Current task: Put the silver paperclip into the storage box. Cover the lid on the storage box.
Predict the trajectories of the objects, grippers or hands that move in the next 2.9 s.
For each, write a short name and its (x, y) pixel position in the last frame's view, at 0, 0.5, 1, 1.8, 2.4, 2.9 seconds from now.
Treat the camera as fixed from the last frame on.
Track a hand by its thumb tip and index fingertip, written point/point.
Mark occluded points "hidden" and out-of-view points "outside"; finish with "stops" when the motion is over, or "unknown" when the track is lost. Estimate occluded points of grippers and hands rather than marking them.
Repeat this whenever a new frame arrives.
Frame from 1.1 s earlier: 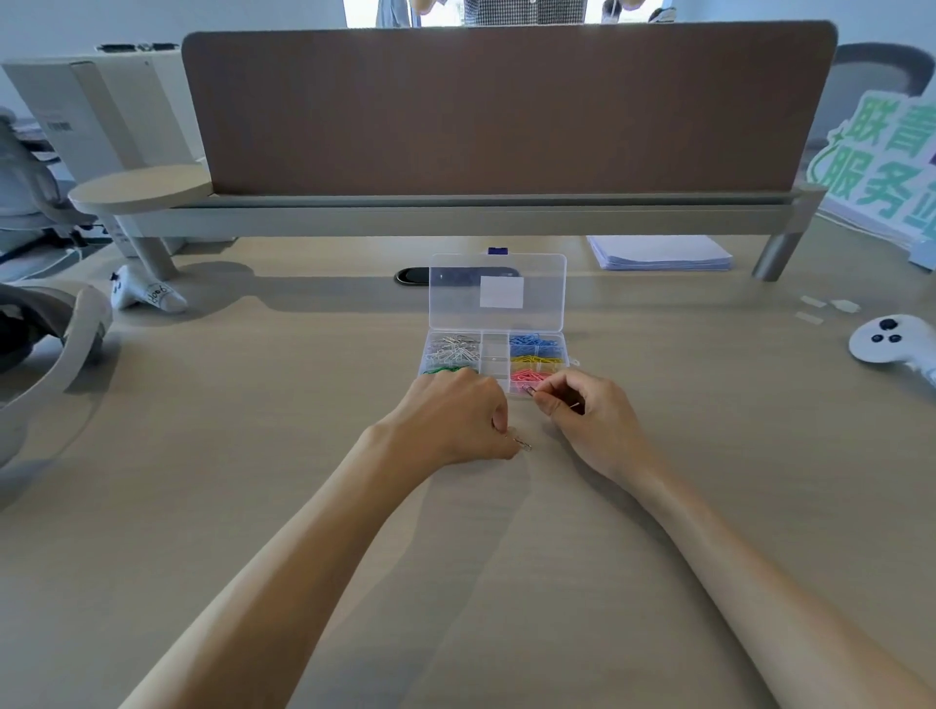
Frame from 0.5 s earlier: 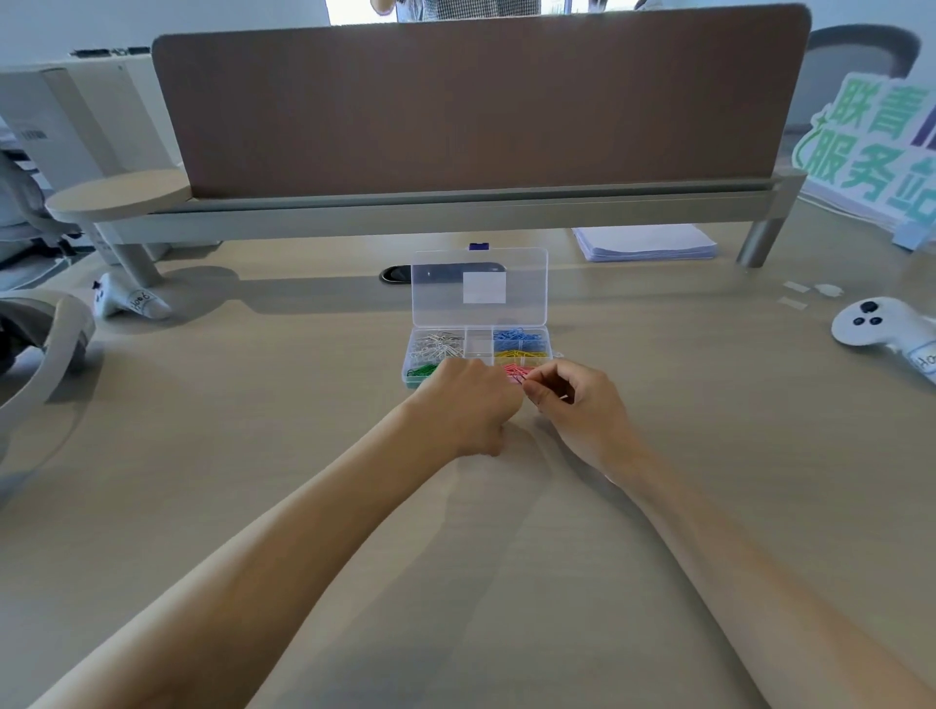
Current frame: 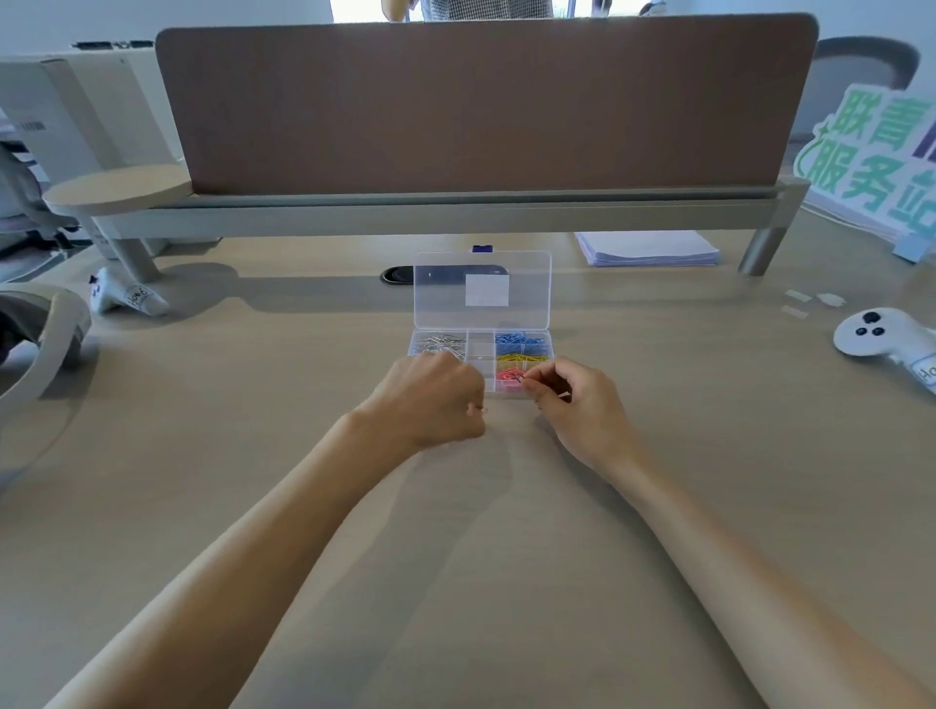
clear plastic storage box lid: (483, 289) (483, 289) (481, 287) (480, 324) (484, 355) (481, 358)
silver paperclip: (521, 377) (457, 326) hidden hidden hidden hidden
left hand: (473, 410)/(474, 410) (432, 321)/(438, 324) (409, 289)/(406, 268) (371, 339)/(405, 325) (429, 360)/(452, 340) (479, 393)/(456, 343)
right hand: (524, 381)/(522, 386) (469, 322)/(463, 326) (482, 302)/(457, 296) (546, 292)/(525, 321) (512, 366)/(527, 376) (487, 395)/(521, 375)

